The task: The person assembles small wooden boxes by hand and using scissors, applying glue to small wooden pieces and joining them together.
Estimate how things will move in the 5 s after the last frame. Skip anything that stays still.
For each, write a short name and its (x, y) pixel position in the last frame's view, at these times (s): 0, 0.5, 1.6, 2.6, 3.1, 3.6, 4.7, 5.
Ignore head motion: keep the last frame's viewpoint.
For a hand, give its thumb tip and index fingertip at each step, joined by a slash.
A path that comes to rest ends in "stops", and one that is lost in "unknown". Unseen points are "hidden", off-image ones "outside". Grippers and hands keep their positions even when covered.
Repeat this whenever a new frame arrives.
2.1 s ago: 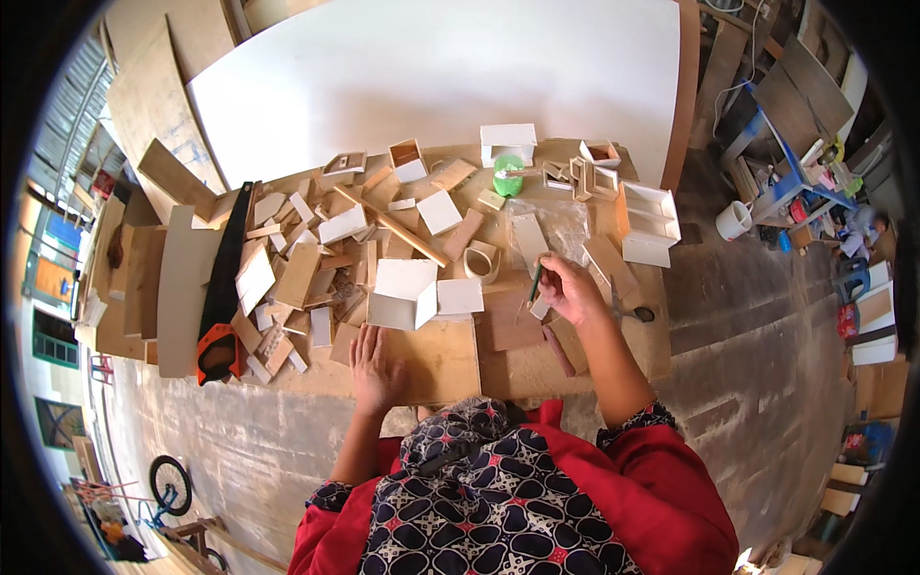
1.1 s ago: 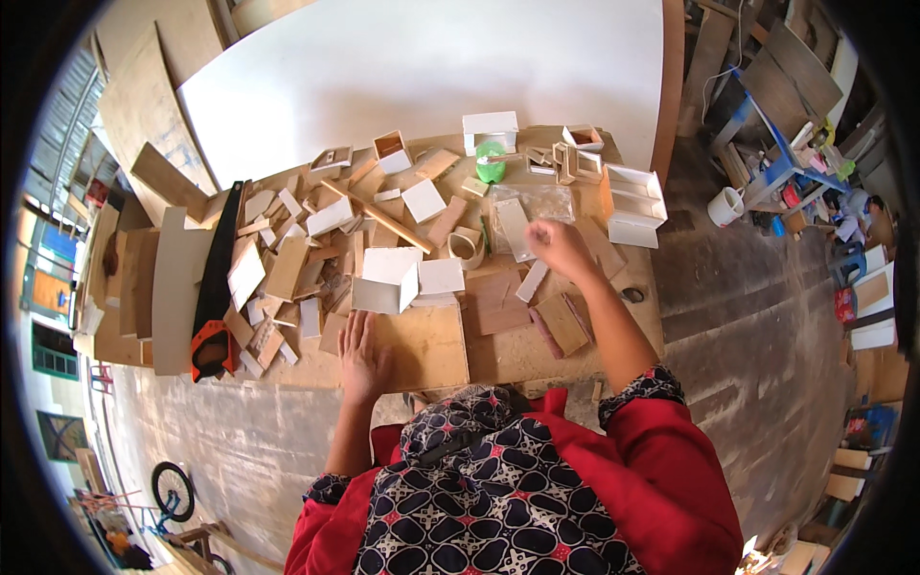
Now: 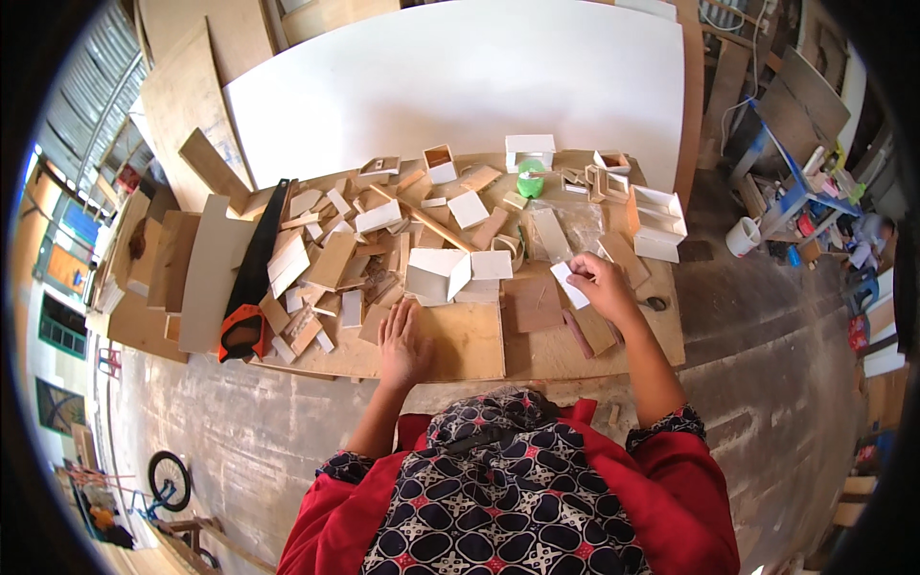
long white wooden strip: (571, 285) (519, 349) (394, 427) (386, 310) (384, 278) stops
small tan wooden piece: hidden hidden hidden hidden hidden hidden (437, 192) (499, 210)
left hand: (427, 340)/(413, 306) (424, 389)/(420, 359) (400, 427)/(416, 438) (385, 321)/(383, 309) (384, 308)/(373, 279) (394, 358)/(384, 332) (401, 364)/(389, 334) (401, 363)/(390, 333)
right hand: (569, 281)/(571, 269) (524, 336)/(523, 325) (411, 425)/(408, 417) (514, 338)/(508, 337) (549, 236)/(548, 234) (476, 203)/(476, 204) (444, 201)/(443, 187) (502, 220)/(500, 204)

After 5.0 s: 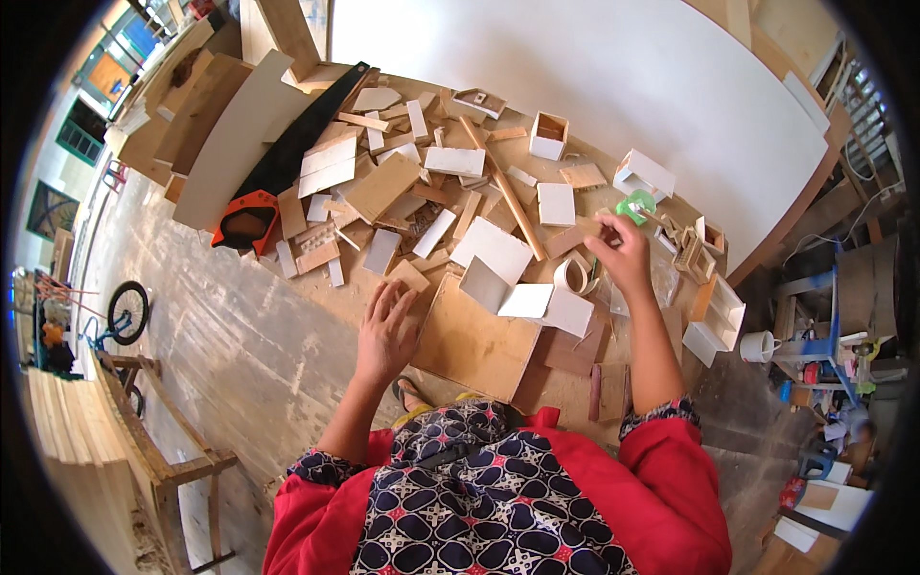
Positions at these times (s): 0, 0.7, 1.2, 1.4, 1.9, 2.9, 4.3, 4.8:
small tan wooden piece: (591, 227) (552, 336) (545, 325) (547, 319) (578, 339) (575, 194) hidden hidden
small white wooden piece: (522, 175) (522, 175) (522, 175) (522, 175) (522, 175) (522, 175) (552, 195) (561, 213)
right hand: (588, 240)/(595, 222) (557, 348)/(569, 338) (556, 338)/(562, 332) (558, 334)/(564, 326) (582, 348)/(595, 339) (578, 199)/(582, 189) (555, 193)/(550, 178) (567, 211)/(563, 196)

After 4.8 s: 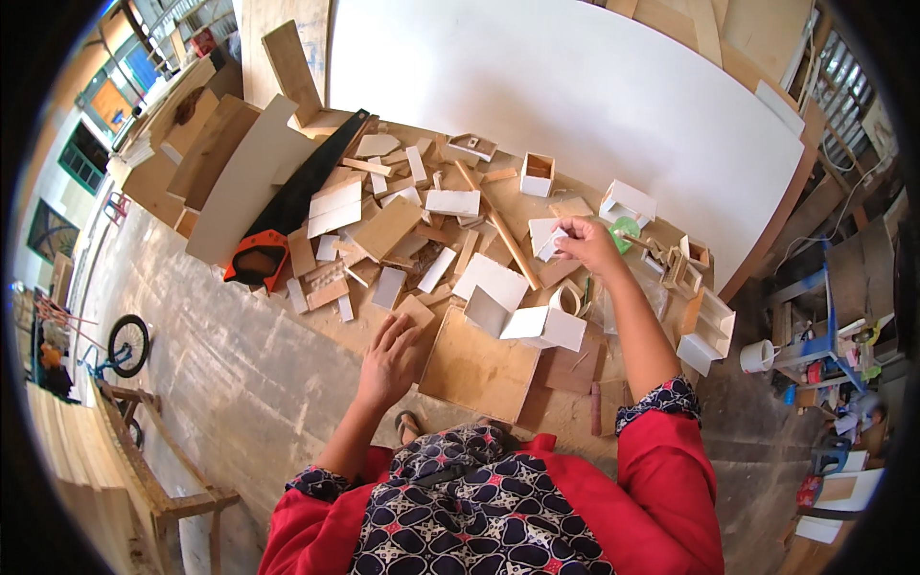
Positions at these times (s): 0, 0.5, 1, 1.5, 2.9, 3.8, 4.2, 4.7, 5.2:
small white wooden piece: (552, 244) (616, 345) (558, 374) (507, 414) (508, 405) (482, 415) (445, 425) (437, 436) (523, 426)
left hand: (411, 358)/(416, 330) (409, 353)/(414, 329) (403, 352)/(411, 327) (489, 400)/(494, 395) (503, 411)/(493, 412) (479, 423)/(470, 424) (443, 429)/(439, 433) (438, 446)/(437, 444) (520, 426)/(515, 433)
right hand: (558, 242)/(553, 229) (627, 342)/(631, 329) (568, 379)/(572, 369) (520, 409)/(525, 402) (513, 416)/(520, 421) (487, 427)/(494, 430) (455, 437)/(461, 440) (445, 443)/(452, 437) (566, 425)/(571, 419)

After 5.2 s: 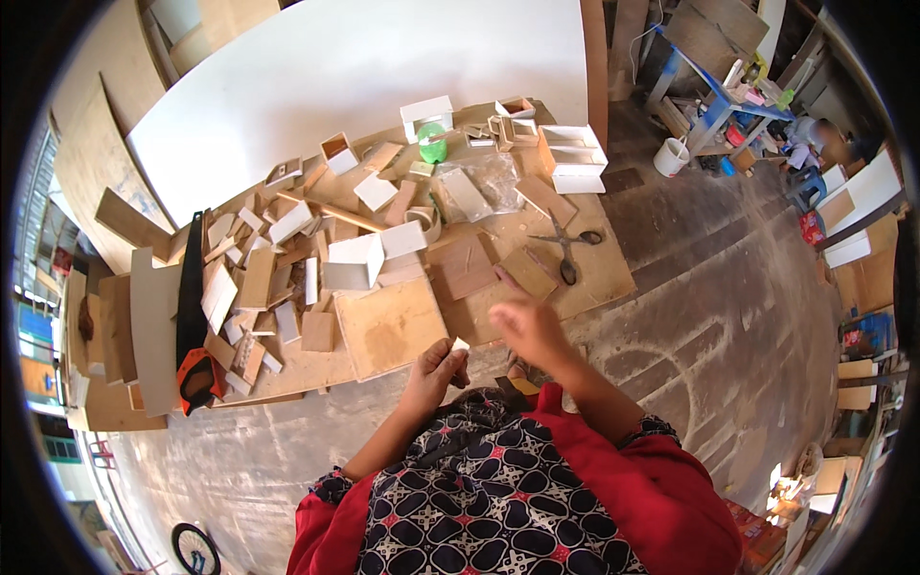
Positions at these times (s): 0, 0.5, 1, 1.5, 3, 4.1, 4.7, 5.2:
small white wooden piece: (460, 346) (488, 291) (476, 292) (491, 283) (512, 286) (519, 281) (522, 287) (529, 287)
black-handled scissors: (563, 241) (563, 241) (575, 252) (561, 278) (544, 298) (548, 298) stops
left hand: (460, 350)/(463, 359) (488, 297)/(495, 298) (478, 298)/(485, 299) (491, 291)/(500, 296) (513, 296)/(518, 304) (518, 286)/(524, 295) (521, 289)/(529, 302) (529, 289)/(535, 303)
right hand: (498, 319)/(499, 311) (567, 275)/(571, 232) (585, 279)/(587, 256) (575, 312)/(568, 289) (552, 334)/(546, 310) (543, 334)/(534, 311) (547, 334)/(543, 313) (545, 336)/(549, 313)

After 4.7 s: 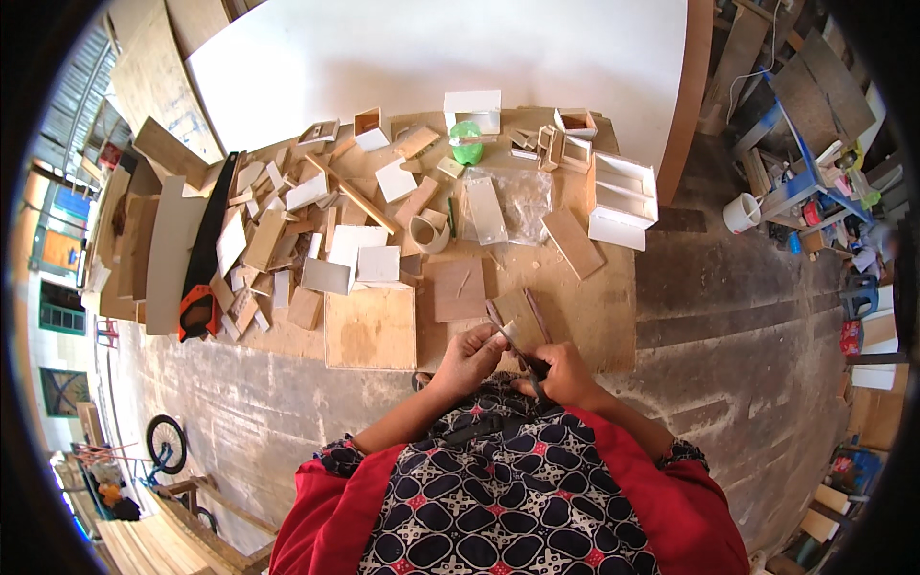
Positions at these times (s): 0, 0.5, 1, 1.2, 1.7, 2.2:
small white wooden piece: (506, 333) (514, 335) (497, 319) (491, 313) (493, 314) (503, 335)
left hand: (503, 336)/(509, 351) (512, 339)/(516, 352) (495, 317)/(503, 324) (492, 317)/(498, 311) (491, 322)/(497, 324) (499, 344)/(502, 355)

